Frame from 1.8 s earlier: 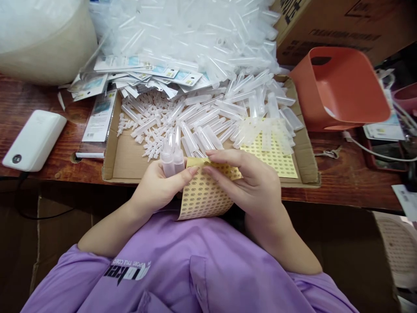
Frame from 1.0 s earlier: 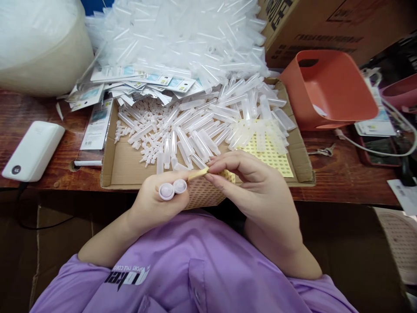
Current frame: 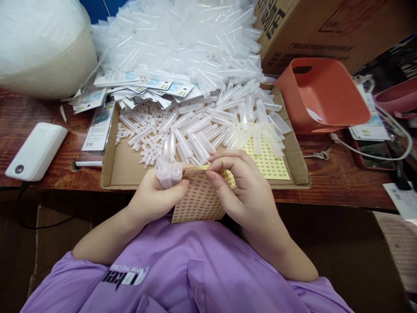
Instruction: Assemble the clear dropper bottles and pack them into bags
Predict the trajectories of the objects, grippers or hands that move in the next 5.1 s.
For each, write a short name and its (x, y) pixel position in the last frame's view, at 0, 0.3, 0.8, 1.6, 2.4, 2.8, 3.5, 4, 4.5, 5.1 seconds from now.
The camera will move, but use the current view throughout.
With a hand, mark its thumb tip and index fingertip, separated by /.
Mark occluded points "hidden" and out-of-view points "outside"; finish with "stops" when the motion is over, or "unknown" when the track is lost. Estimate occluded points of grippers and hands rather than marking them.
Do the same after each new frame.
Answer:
yellow sticker sheet: (201, 195) (224, 174) (234, 173) (221, 172) stops
pair of clear dropper bottles: (169, 173) (183, 141) (172, 97) (187, 163) (190, 165) (189, 169) (194, 186) (180, 186) (181, 206) (182, 226)
clear bag with printed card: (98, 129) (98, 129) (98, 129) (98, 129) (98, 129) (98, 129) (98, 129) (105, 130) (125, 112) (93, 120)
left hand: (192, 180)/(203, 169) (205, 155)/(214, 143) (207, 81)/(205, 92) (190, 150)/(201, 151) (197, 154)/(208, 152) (199, 151)/(209, 148) (103, 122)/(104, 123) (104, 129)/(91, 135) (110, 137)/(116, 121) (128, 139)/(127, 137)
right hand: (210, 173)/(208, 173) (243, 155)/(245, 153) (245, 168)/(249, 166) (209, 175)/(208, 177) (211, 175)/(212, 176) (209, 176)/(209, 171) (181, 203)/(178, 200) (173, 188)/(165, 188) (176, 227)/(163, 227) (173, 253)/(174, 244)

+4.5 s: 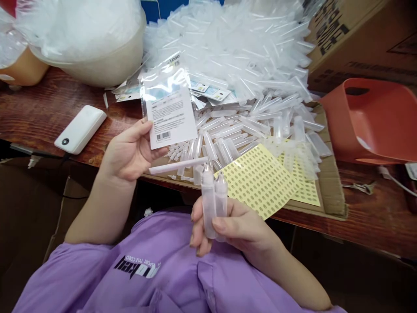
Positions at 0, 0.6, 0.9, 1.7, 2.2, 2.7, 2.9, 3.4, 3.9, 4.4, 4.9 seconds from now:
pair of clear dropper bottles: (214, 203) (207, 222) (205, 224) (212, 193) (221, 189) (215, 182) (209, 180) hidden hidden hidden hidden
clear bag with printed card: (169, 106) (142, 109) (142, 109) (208, 118) (216, 139) (207, 138) (207, 142) (211, 140) (212, 153) (215, 157) (215, 163)
left hand: (150, 127)/(160, 113) (164, 131)/(167, 129) (168, 131)/(169, 137) (188, 140)/(200, 131) (217, 195)/(221, 153) (205, 176)/(210, 146) (208, 181)/(213, 149) (213, 181)/(217, 146) (209, 158)/(218, 144) (223, 178)/(226, 156) (225, 177)/(226, 157)
right hand: (210, 220)/(191, 218) (199, 245)/(195, 238) (195, 239)/(198, 242) (204, 207)/(193, 204) (211, 198)/(206, 189) (227, 214)/(240, 151) (219, 198)/(219, 148) (218, 177)/(229, 136) (229, 182)/(229, 150) (242, 184)/(248, 167) (229, 193)/(223, 170)

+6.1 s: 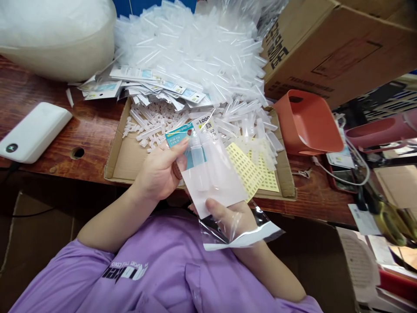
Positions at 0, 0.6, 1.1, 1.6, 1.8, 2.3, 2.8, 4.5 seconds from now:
pair of clear dropper bottles: (208, 162) (219, 165) (205, 171) (200, 170) (204, 172) (211, 189) (207, 202) (182, 160)
clear bag with printed card: (208, 169) (212, 172) (198, 174) (195, 172) (200, 173) (204, 189) (201, 204) (183, 168)
left hand: (192, 139)/(197, 136) (202, 155)/(201, 160) (202, 148)/(204, 138) (204, 150)/(200, 132) (210, 153)/(209, 139) (221, 173)/(220, 164) (195, 152)/(210, 172) (166, 137)/(171, 132)
right hand: (203, 196)/(193, 186) (230, 188)/(222, 175) (215, 188)/(221, 172) (210, 192)/(223, 170) (203, 195)/(217, 169) (245, 171)/(241, 152) (214, 173)/(209, 159) (276, 182)/(275, 169)

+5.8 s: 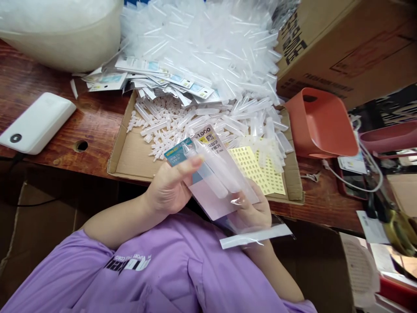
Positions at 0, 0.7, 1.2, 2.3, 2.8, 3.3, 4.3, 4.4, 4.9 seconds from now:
pair of clear dropper bottles: (216, 169) (200, 169) (196, 170) (206, 198) (202, 191) (199, 191) hidden hidden hidden
clear bag with printed card: (210, 174) (201, 173) (196, 173) (213, 203) (212, 194) (207, 192) (236, 153) (203, 153) (193, 142)
left hand: (210, 153)/(208, 133) (200, 146)/(198, 148) (195, 145)/(190, 137) (193, 186)/(205, 175) (197, 157)/(198, 162) (185, 135)/(205, 162) (181, 139)/(189, 136) (194, 144)/(219, 150) (196, 156)/(204, 140)
right hand: (232, 191)/(226, 184) (212, 193)/(211, 179) (211, 194)/(206, 182) (229, 189)/(224, 182) (232, 195)/(215, 177) (221, 184)/(201, 167) (229, 166)/(226, 158) (217, 167)/(214, 160) (207, 196)/(230, 139)

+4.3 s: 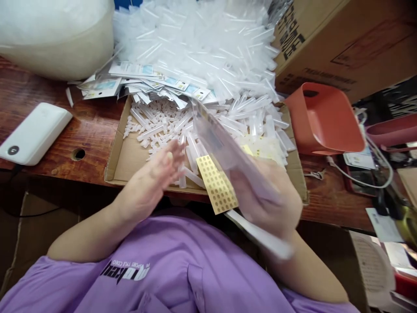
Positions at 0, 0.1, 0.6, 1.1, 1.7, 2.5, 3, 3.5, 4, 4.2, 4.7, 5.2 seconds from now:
yellow sticker sheet: (225, 181) (225, 181) (225, 181) (225, 181) (225, 181) (243, 174) (262, 156) stops
clear bag with printed card: (233, 156) (199, 157) (188, 147) (195, 148) (207, 154) (145, 140) (200, 137) (184, 164) (187, 180) (187, 179) (185, 181) (167, 176)
left hand: (174, 146)/(184, 140) (186, 152)/(215, 154) (191, 162)/(200, 144) (204, 171)/(212, 157) (207, 195)/(220, 177) (150, 173)/(150, 140) (203, 169)/(203, 147) (180, 189)/(188, 180) (184, 203)/(197, 190) (182, 202)/(195, 192) (181, 209)/(195, 196) (164, 205)/(172, 203)
right hand: (226, 171)/(223, 161) (214, 172)/(211, 164) (205, 203)/(225, 143) (209, 194)/(228, 167) (211, 198)/(231, 176) (257, 200)/(239, 193) (263, 198)/(280, 169) (204, 204)/(199, 182) (187, 224)/(175, 198) (187, 222)/(180, 197) (185, 218)/(180, 202) (171, 216)/(162, 202)

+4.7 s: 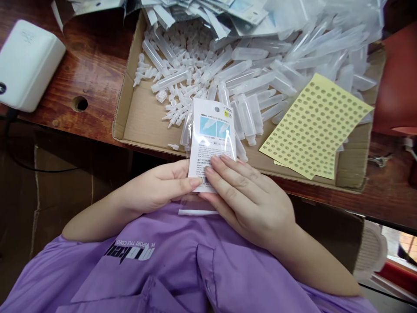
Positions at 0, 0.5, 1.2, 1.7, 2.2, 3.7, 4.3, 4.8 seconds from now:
clear bag with printed card: (213, 146) (188, 139) (187, 138) (189, 136) (188, 138) (187, 136) (187, 147) (191, 149)
left hand: (208, 180)/(228, 166) (183, 173)/(191, 172) (181, 190)/(187, 181) (181, 169)/(187, 166) (182, 174)/(187, 169) (179, 178)/(181, 171) (196, 191)/(176, 157) (180, 193)/(180, 160)
right hand: (206, 190)/(203, 172) (189, 186)/(179, 170) (185, 182)/(180, 166) (189, 180)/(183, 165) (200, 183)/(187, 172) (212, 178)/(205, 156) (205, 194)/(211, 161) (200, 201)/(205, 166)

